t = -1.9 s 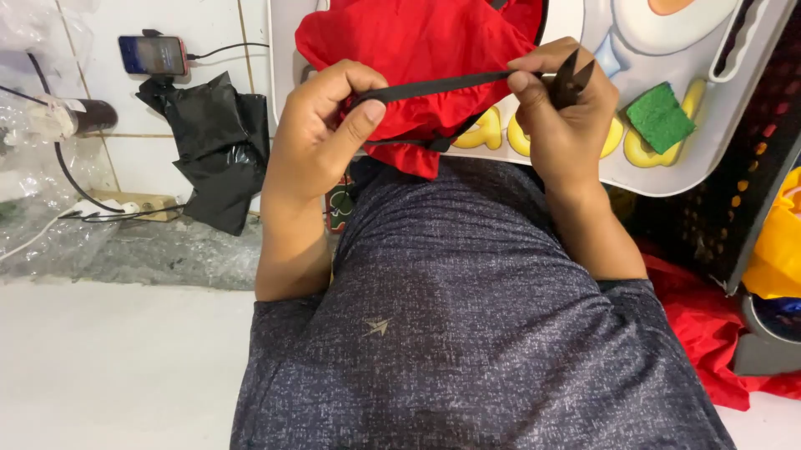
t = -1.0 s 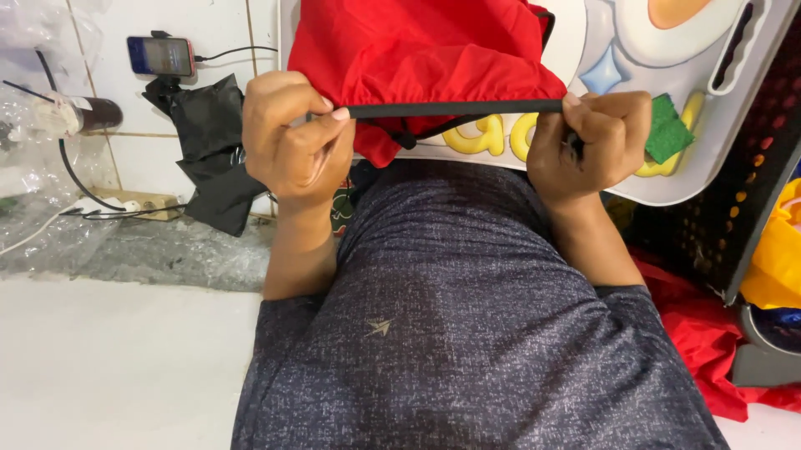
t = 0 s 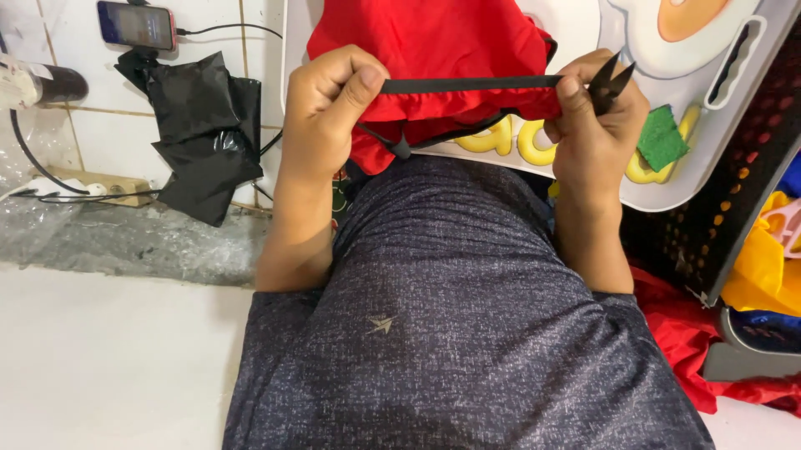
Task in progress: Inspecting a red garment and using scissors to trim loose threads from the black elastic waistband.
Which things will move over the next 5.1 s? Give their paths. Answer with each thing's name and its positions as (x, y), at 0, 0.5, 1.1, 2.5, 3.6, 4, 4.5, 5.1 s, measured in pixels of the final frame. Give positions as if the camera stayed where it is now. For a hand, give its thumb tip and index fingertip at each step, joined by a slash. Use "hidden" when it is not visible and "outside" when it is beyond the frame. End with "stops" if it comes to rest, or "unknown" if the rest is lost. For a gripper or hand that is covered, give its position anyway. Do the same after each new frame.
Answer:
red garment with black elastic trim: (432, 53) (433, 57) (449, 53) (441, 59) (460, 63) (448, 66) (454, 69) (457, 68)
black thread snips: (606, 87) (598, 119) (557, 104) (492, 116) (525, 165) (540, 170) (540, 175) (564, 148)
left hand: (377, 72)/(388, 94) (418, 90)/(423, 95) (433, 91)/(432, 81) (433, 123)/(458, 115) (429, 107)/(424, 114) (382, 98)/(384, 134) (416, 96)/(388, 125) (437, 123)/(410, 128)
right hand: (566, 77)/(563, 86) (555, 67)/(572, 58) (511, 103)/(516, 100) (486, 120)/(501, 90) (526, 100)/(538, 130) (546, 112)/(560, 136) (543, 119)/(558, 135) (556, 97)/(573, 114)

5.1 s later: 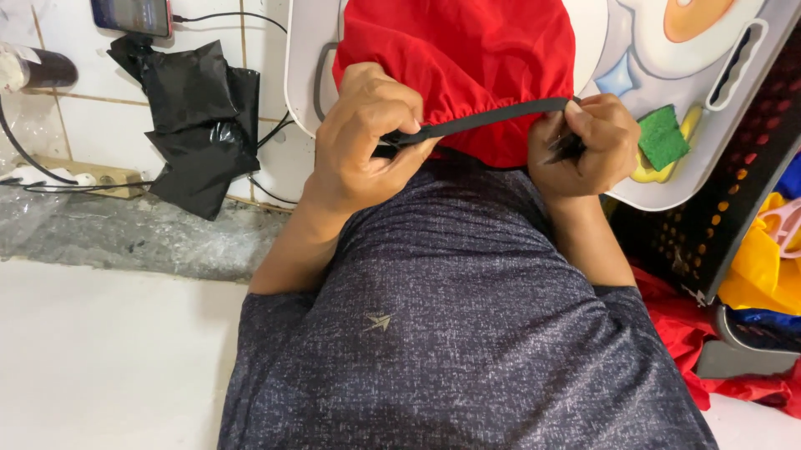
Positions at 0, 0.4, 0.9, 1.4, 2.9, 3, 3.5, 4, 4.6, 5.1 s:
red garment with black elastic trim: (461, 65) (445, 61) (442, 59) (447, 58) (435, 59) stops
black thread snips: (566, 148) (528, 98) (481, 126) (503, 145) (488, 126) (484, 125) (497, 124) (482, 127) (487, 119) (513, 127)
left hand: (439, 120)/(413, 125) (455, 148)/(435, 131) (464, 151)/(432, 129) (468, 150)/(453, 128) (451, 141)/(458, 101) (447, 137)/(456, 99) (448, 133)/(454, 98) (445, 132)/(452, 96) (447, 132)/(457, 96) (446, 141)/(454, 98)
right hand: (559, 96)/(576, 114) (501, 109)/(524, 61) (480, 131)/(490, 107) (478, 131)/(492, 103) (480, 133)/(499, 109) (481, 128)/(496, 113) (488, 125)/(503, 112) (476, 129)/(493, 116) (476, 125)/(497, 104) (500, 135)/(512, 106)

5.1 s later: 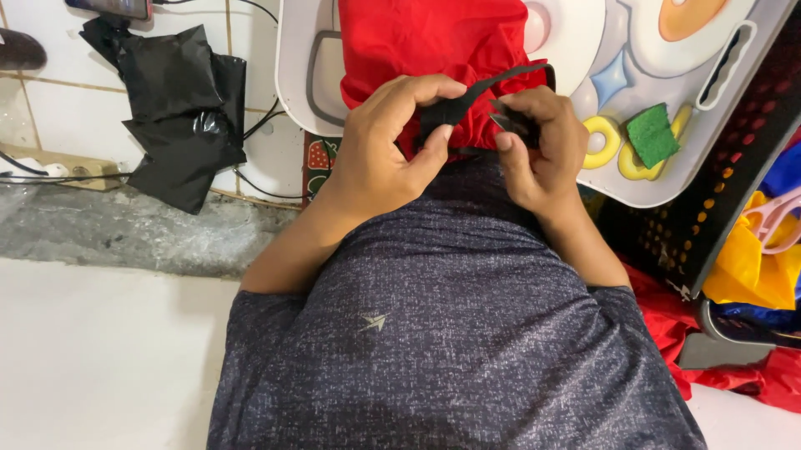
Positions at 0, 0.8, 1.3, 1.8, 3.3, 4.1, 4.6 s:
red garment with black elastic trim: (438, 50) (443, 54) (439, 53) (438, 52) (463, 51) (473, 52) (461, 49)
black thread snips: (513, 122) (528, 107) (482, 114) (478, 115) (518, 128) (528, 102) (523, 65)
left hand: (446, 136)/(456, 90) (450, 136)/(461, 129) (446, 125)/(454, 114) (447, 127)/(449, 113) (452, 122)/(455, 118) (462, 120)/(466, 118) (457, 110)/(447, 107)
right hand: (500, 130)/(513, 100) (497, 106)/(499, 103) (480, 127)/(494, 90) (481, 121)/(486, 99) (478, 135)/(507, 104) (494, 99)/(513, 88) (517, 87)/(506, 64)

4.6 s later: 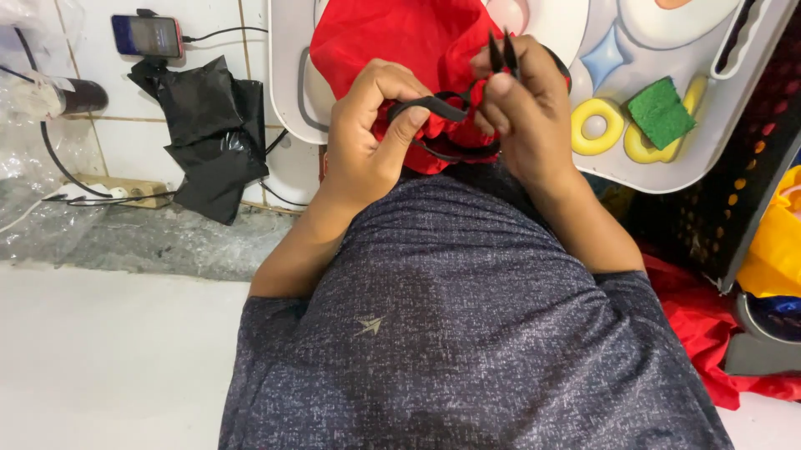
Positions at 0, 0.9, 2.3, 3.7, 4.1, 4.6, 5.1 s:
black thread snips: (503, 60) (459, 113) (468, 112) (469, 121) (484, 121) (468, 118) (469, 116)
left hand: (429, 110)/(420, 108) (439, 111)/(424, 107) (427, 106)/(416, 104) (426, 102)/(439, 111) (436, 105)/(433, 116) (436, 117)/(422, 115) (438, 108)/(429, 118)
right hand: (499, 81)/(486, 60) (458, 124)/(467, 94) (467, 122)/(478, 100) (464, 130)/(478, 108) (471, 130)/(490, 107) (463, 127)/(478, 100) (459, 130)/(476, 99)

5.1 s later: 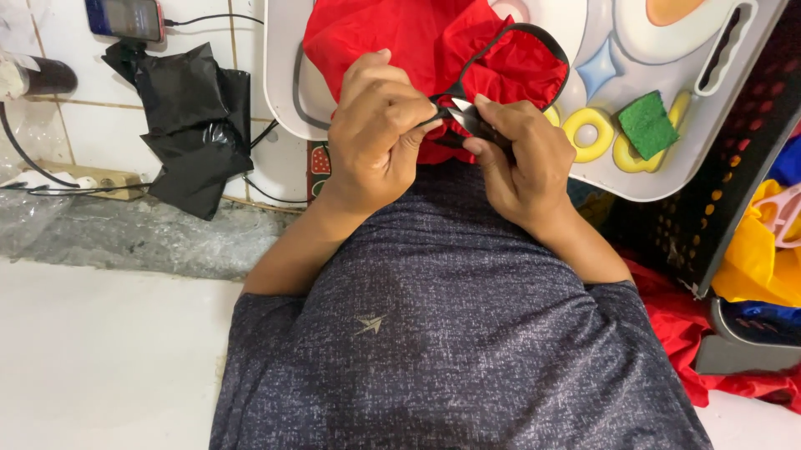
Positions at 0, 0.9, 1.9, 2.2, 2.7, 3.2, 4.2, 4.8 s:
red garment with black elastic trim: (432, 53) (433, 53) (433, 54) (432, 53) (432, 54) (432, 55) (454, 58) (437, 67)
black thread snips: (473, 120) (474, 133) (479, 133) (485, 128) (476, 129) (521, 143) (514, 154) (562, 105)
left hand: (445, 112)/(436, 121) (431, 102)/(441, 115) (432, 101)/(441, 116) (438, 105)/(437, 114) (442, 109)/(440, 118) (452, 126)/(449, 118) (404, 92)/(413, 93) (362, 96)/(372, 107)
right hand: (463, 134)/(481, 103) (469, 151)/(481, 120) (473, 150)/(485, 117) (474, 142)/(490, 111) (467, 142)/(478, 115) (468, 135)/(505, 106) (485, 107)/(498, 96) (514, 106)/(508, 106)

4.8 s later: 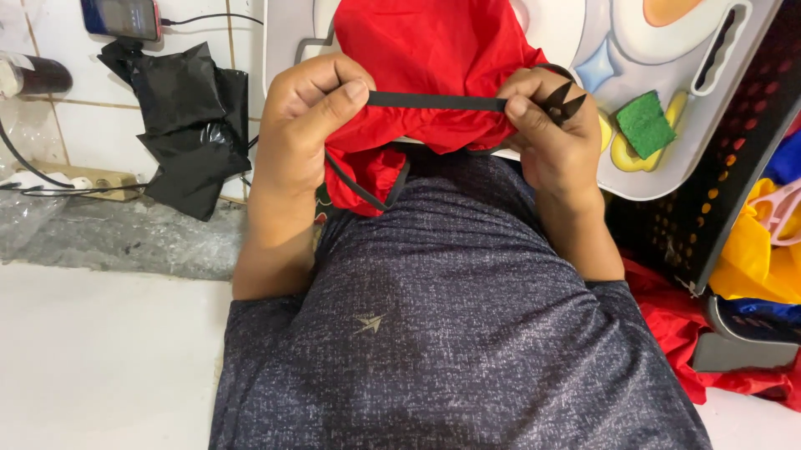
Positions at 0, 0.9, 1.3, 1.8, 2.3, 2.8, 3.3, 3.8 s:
red garment with black elastic trim: (436, 65) (469, 55) (473, 58) (473, 58) stops
black thread snips: (559, 104) (489, 169) (525, 171) (534, 170) (558, 107) (547, 125) (493, 162) (543, 123)
left hand: (360, 93)/(370, 104) (422, 111)/(410, 124) (370, 86)/(359, 117) (358, 80)/(356, 110) (364, 82)/(359, 102) (392, 97)/(387, 106) (372, 92)/(361, 103) (354, 82)/(354, 79)
right hand: (512, 104)/(506, 105) (482, 102)/(490, 112) (528, 99)/(538, 117) (539, 103)/(542, 119) (510, 84)/(513, 87) (486, 99)/(510, 84) (486, 86)/(491, 92) (503, 84)/(513, 88)

